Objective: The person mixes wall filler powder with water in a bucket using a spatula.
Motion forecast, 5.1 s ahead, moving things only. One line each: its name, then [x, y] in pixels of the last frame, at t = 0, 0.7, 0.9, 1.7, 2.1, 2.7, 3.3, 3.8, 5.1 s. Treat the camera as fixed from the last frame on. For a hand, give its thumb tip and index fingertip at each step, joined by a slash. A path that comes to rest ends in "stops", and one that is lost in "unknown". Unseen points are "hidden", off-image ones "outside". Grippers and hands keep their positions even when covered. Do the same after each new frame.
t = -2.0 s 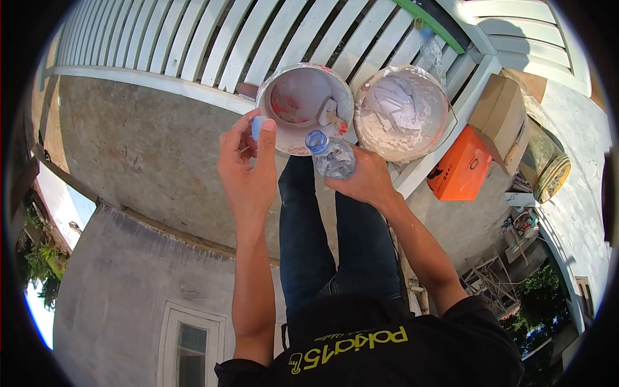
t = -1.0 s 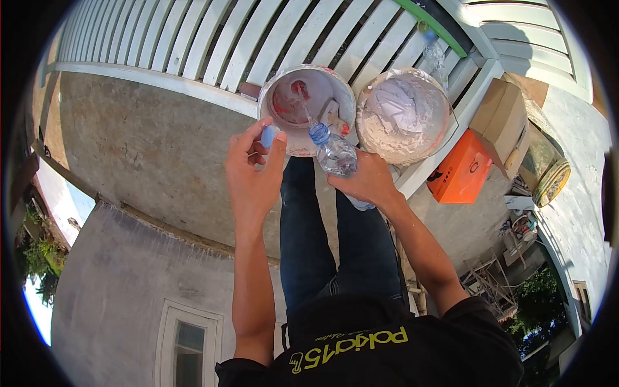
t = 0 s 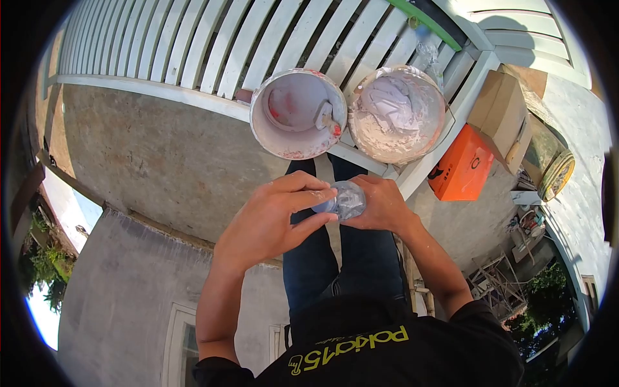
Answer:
clear plastic water bottle: [348, 199] [364, 255] [383, 237] [346, 25] [359, 45] stops
blue bottle cap: [323, 202] [363, 271] [376, 249] [345, 12] [375, 42] stops
left hand: [331, 218]/[332, 190] [337, 285]/[358, 258] [354, 268]/[371, 225] [287, 168]/[277, 155] [292, 157]/[282, 144] [299, 154]/[292, 143] [307, 165]/[301, 155] [277, 148]/[252, 139] [280, 147]/[256, 134]
right hand: [341, 218]/[347, 187] [373, 273]/[353, 249] [386, 263]/[368, 232] [340, 41]/[354, 8] [363, 65]/[369, 23] [365, 124]/[361, 119] [362, 119]/[358, 107] [360, 111]/[357, 105] [337, 135]/[341, 130]

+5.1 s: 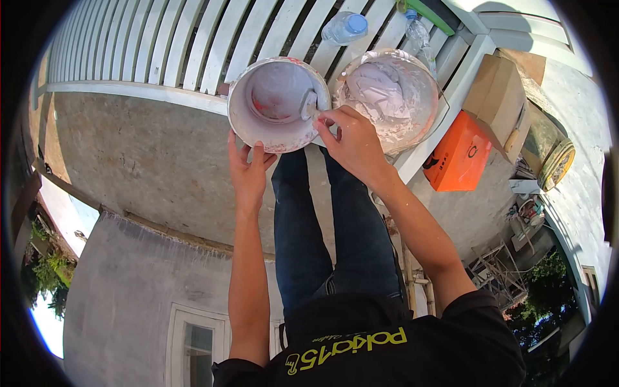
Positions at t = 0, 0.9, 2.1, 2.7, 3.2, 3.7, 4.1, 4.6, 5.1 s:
wooden-handled paintbrush: [310, 107] [284, 71] [295, 76] [284, 107] [293, 97] [295, 94] [290, 106] stops
plastic bag coated with white filler: [378, 88] [378, 88] [378, 88] [378, 88] [378, 88] [378, 88] [378, 88] [380, 85] [405, 104]
left hand: [261, 142]/[237, 129] [263, 135]/[238, 115] [261, 132]/[238, 111] [258, 133]/[236, 108] [257, 132]/[235, 108] [253, 133]/[232, 111] [241, 131]/[221, 117] [302, 141]/[298, 129] [411, 151]/[404, 138]
right hand: [319, 126]/[323, 121] [295, 93]/[300, 90] [294, 94]/[301, 95] [294, 109]/[298, 109] [297, 111]/[300, 111] [294, 122]/[299, 116] [395, 122]/[395, 118] [390, 97]/[392, 94] [418, 132]/[421, 125]

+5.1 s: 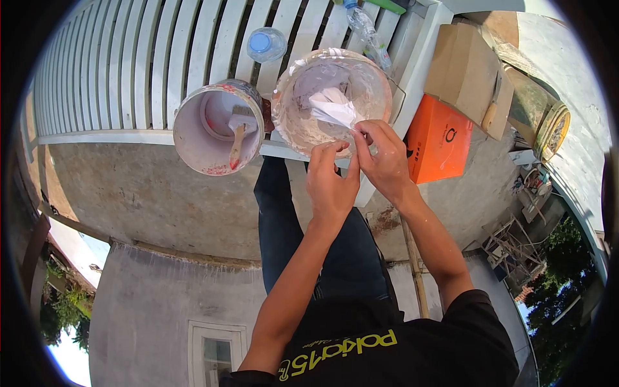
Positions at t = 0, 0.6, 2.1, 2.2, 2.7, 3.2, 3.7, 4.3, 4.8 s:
plastic bag coated with white filler: [334, 108] [318, 176] [249, 226] [248, 225] [242, 223] stops
flat white filler chunk: hidden hidden [329, 85] [324, 92] [240, 122] hidden hidden hidden hidden
left hand: [355, 156]/[345, 143] [324, 236]/[319, 227] [248, 273]/[243, 269] [246, 272]/[242, 268] [240, 270]/[236, 266] stops
right hand: [357, 135]/[358, 127] [345, 219]/[347, 208] [329, 86]/[328, 88] [327, 94]/[324, 95] [249, 126]/[252, 119] [324, 98]/[336, 81] [325, 102]/[327, 91] [340, 93]/[336, 84] [310, 87]/[306, 78]

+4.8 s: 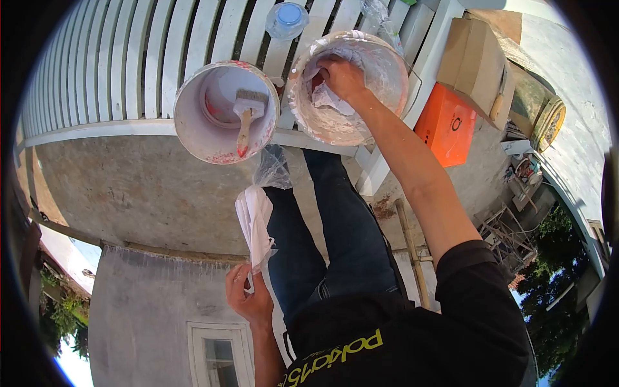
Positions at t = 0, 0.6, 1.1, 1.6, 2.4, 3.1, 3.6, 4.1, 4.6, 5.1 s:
large plaster-crusted bucket: [347, 88] [362, 86] [358, 85] [362, 86] [356, 96] [357, 95] [356, 95] [356, 96] [356, 96] [361, 99]
plastic bag coated with white filler: [256, 215] [251, 214] [255, 213] [258, 214] [256, 213] [269, 220] [260, 225] [263, 223] [266, 230] [341, 226]
left hand: [253, 269]/[250, 264] [249, 267]/[245, 263] [253, 268]/[249, 262] [254, 268]/[250, 262] [252, 267]/[249, 262] [264, 283]/[262, 281] [260, 283]/[258, 279] [263, 281]/[261, 279] [274, 289]/[271, 286] [354, 301]/[352, 301]
right hand: [321, 71]/[317, 62] [336, 64]/[334, 63] [332, 74]/[337, 64] [333, 73]/[335, 67] [320, 77]/[334, 68] [322, 73]/[330, 65] [321, 74]/[326, 68] [353, 73]/[346, 71] [271, 97]/[270, 85] [421, 108]/[405, 104]

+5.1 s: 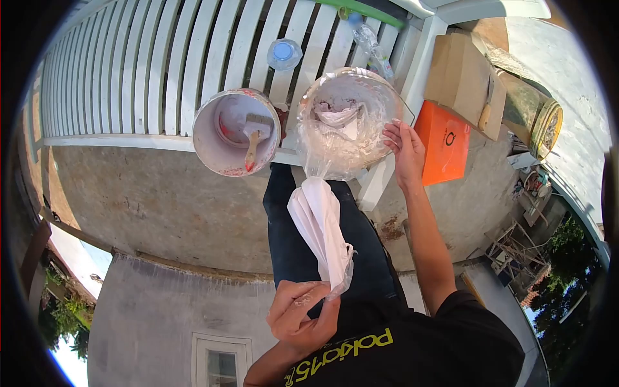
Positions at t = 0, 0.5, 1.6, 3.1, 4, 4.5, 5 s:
plastic bag coated with white filler: [321, 221] [367, 142] [313, 215] [346, 91] [343, 93] [340, 97] [340, 97]
left hand: [333, 289]/[328, 285] [373, 191]/[370, 188] [332, 273]/[328, 271] [366, 92]/[364, 97] [354, 135]/[349, 133] [316, 206]/[315, 209] [263, 209]/[265, 213]
right hand: [405, 124]/[391, 122] [405, 128]/[396, 123] [326, 107]/[328, 101] [422, 101]/[402, 95] [358, 107]/[364, 99] [363, 102]/[367, 102] [366, 105]/[376, 105]

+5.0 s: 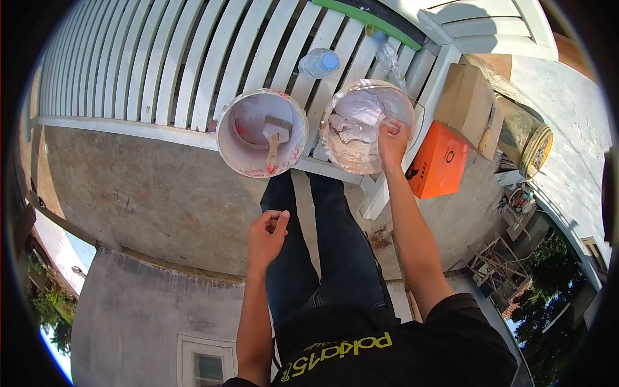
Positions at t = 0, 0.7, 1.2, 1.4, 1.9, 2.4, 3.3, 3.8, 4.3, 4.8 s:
small white bucket with red stains: [262, 133] [263, 131] [262, 121] [265, 121] [273, 122] [273, 123] [268, 126] [271, 124] stops
wooden-handled paintbrush: [275, 138] [277, 122] [251, 107] [252, 105] [268, 109] [277, 127] stops
left hand: [284, 212]/[284, 216] [240, 162]/[223, 143] [237, 146]/[223, 124] [237, 145]/[222, 123] [246, 142]/[231, 119] [249, 141]/[236, 112] [243, 145]/[229, 116] [250, 141]/[235, 114] stops
right hand: [383, 121]/[391, 121] [272, 157]/[272, 148] [257, 121]/[265, 112] [262, 120]/[265, 114] [279, 116]/[281, 110] [283, 128]/[288, 127] [283, 123]/[285, 121] [283, 134]/[286, 131] [286, 131]/[288, 129] [285, 126]/[287, 126]

